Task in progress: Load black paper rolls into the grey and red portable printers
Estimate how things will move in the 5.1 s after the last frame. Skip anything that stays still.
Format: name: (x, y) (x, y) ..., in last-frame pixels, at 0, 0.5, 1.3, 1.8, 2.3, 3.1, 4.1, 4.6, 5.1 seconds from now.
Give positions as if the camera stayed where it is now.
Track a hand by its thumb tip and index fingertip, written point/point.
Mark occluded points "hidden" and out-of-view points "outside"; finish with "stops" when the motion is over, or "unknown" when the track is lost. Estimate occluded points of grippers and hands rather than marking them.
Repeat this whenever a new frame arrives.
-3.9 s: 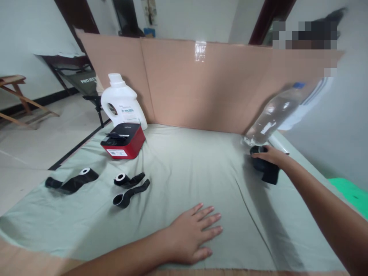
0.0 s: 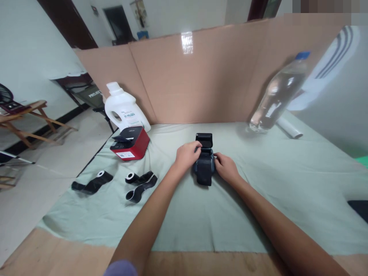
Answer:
black paper roll: (204, 158) (203, 158) (203, 158) (162, 136) (112, 165) (122, 171) stops
black paper roll: (132, 179) (132, 179) (132, 179) (132, 179) (132, 179) (132, 179) (118, 180) (95, 176) (180, 157)
left hand: (199, 149)/(202, 147) (198, 150)/(203, 149) (200, 157)/(205, 154) (159, 136)/(164, 129) (116, 167)/(113, 159) (122, 173)/(121, 163) (134, 178)/(134, 176) (128, 171)/(126, 165) (191, 165)/(189, 154)
right hand: (216, 158)/(212, 157) (211, 156)/(211, 149) (211, 157)/(208, 150) (211, 157)/(209, 150) (211, 157)/(210, 150) (211, 157)/(210, 150) (212, 157)/(210, 150) (203, 158)/(201, 152) (185, 157)/(178, 146)

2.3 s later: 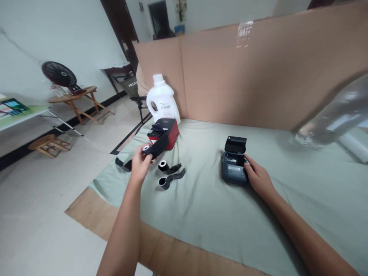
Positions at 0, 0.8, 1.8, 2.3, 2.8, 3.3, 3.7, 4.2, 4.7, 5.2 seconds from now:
black paper roll: (149, 150) (155, 157) stops
black paper roll: (165, 166) (165, 166) (165, 167) (166, 160) (229, 159) (240, 155) (236, 162) (233, 161) (235, 162) (235, 174)
left hand: (154, 154)/(151, 145) (156, 160)/(155, 150) (166, 167)/(165, 165) (167, 160)/(166, 154) (235, 169)/(238, 157) (231, 185)/(225, 170) (240, 202)/(243, 187) (231, 193)/(242, 180) (236, 196)/(246, 185) (233, 198)/(243, 193)
right hand: (245, 164)/(243, 155) (245, 163)/(243, 155) (246, 164)/(243, 155) (241, 164)/(238, 157) (233, 160)/(223, 146) (247, 157)/(236, 150) (241, 161)/(230, 154) (239, 159)/(231, 154) (240, 151)/(244, 141) (242, 161)/(238, 155)

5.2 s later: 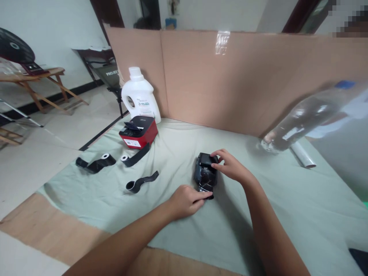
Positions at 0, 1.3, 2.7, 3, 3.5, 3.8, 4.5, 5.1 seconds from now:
grey portable printer: (206, 169) (238, 161) hidden (290, 175) stops
red portable printer: (139, 132) (139, 132) (139, 132) (157, 127) (214, 166) (208, 169) (209, 172) (209, 172)
left hand: (202, 200)/(211, 194) (203, 214)/(214, 214) (129, 128)/(133, 130) (144, 127)/(150, 124) (209, 189)/(196, 157) (201, 187)/(191, 159) (201, 190)/(193, 161) (194, 170)/(187, 177)
right hand: (213, 164)/(210, 158) (231, 163)/(239, 147) (135, 145)/(147, 127) (155, 140)/(167, 123) (209, 186)/(226, 165) (203, 187)/(220, 167) (203, 191)/(221, 170) (204, 192)/(222, 170)

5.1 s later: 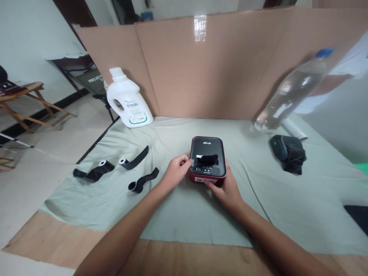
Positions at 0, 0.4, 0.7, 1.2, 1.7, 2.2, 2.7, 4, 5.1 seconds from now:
black paper roll: hidden hidden hidden hidden (207, 148) (207, 156) (207, 154) (103, 182) (109, 181)
black paper roll: (103, 167) (103, 167) (103, 167) (103, 167) (103, 167) (103, 167) (103, 167) (103, 167) (151, 152)
left hand: (192, 161)/(187, 168) (195, 162)/(184, 166) (195, 163)/(184, 166) (194, 163)/(186, 167) (192, 157)/(186, 164) (207, 152)/(211, 153) (207, 158)/(214, 153) (116, 175)/(110, 168) (148, 154)/(141, 139)
right hand: (205, 180)/(219, 156) (205, 180)/(218, 156) (205, 180)/(218, 156) (205, 180)/(219, 156) (205, 179)/(218, 155) (205, 179)/(218, 155) (205, 179)/(218, 155) (204, 177)/(216, 153) (213, 163)/(210, 154)

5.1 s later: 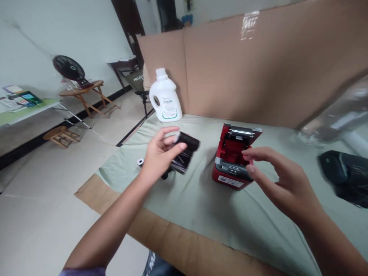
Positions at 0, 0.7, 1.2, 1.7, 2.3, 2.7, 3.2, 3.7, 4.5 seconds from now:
black paper roll: (185, 144) (234, 156) (233, 161) (233, 163) (234, 165) (234, 182) hidden hidden hidden
left hand: (185, 145)/(178, 131) (245, 184)/(237, 186) (233, 178)/(230, 196) (234, 185)/(227, 206) (237, 188)/(228, 208) (237, 189)/(228, 208) (220, 154)/(213, 155) (221, 155)/(215, 156) (221, 157)/(214, 157)
right hand: (248, 165)/(244, 156) (240, 157)/(236, 156) (236, 158)/(231, 156) (250, 134)/(255, 143) (254, 137)/(255, 144) (249, 161)/(251, 147) stops

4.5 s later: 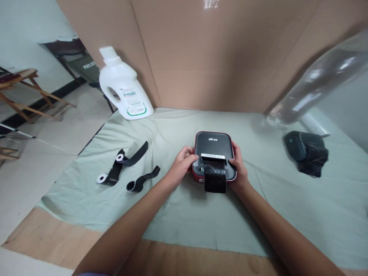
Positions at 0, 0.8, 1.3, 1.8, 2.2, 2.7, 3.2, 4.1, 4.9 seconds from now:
grey portable printer: (304, 149) (304, 149) (304, 149) (304, 149) (304, 149) (304, 149) (304, 149) (304, 149) (290, 144)
red portable printer: (214, 158) (214, 159) (214, 158) (214, 159) (214, 158) (197, 148) (129, 120) (127, 127) (127, 127)
left hand: (199, 156)/(192, 155) (157, 141)/(154, 141) (128, 154)/(126, 150) unknown
right hand: (228, 157)/(228, 140) (230, 156)/(227, 141) (231, 155)/(228, 141) (230, 155)/(228, 141) (231, 155)/(228, 145) (199, 174)/(211, 142) (131, 134)/(138, 110) (163, 136)/(162, 123) (277, 135)/(291, 130)

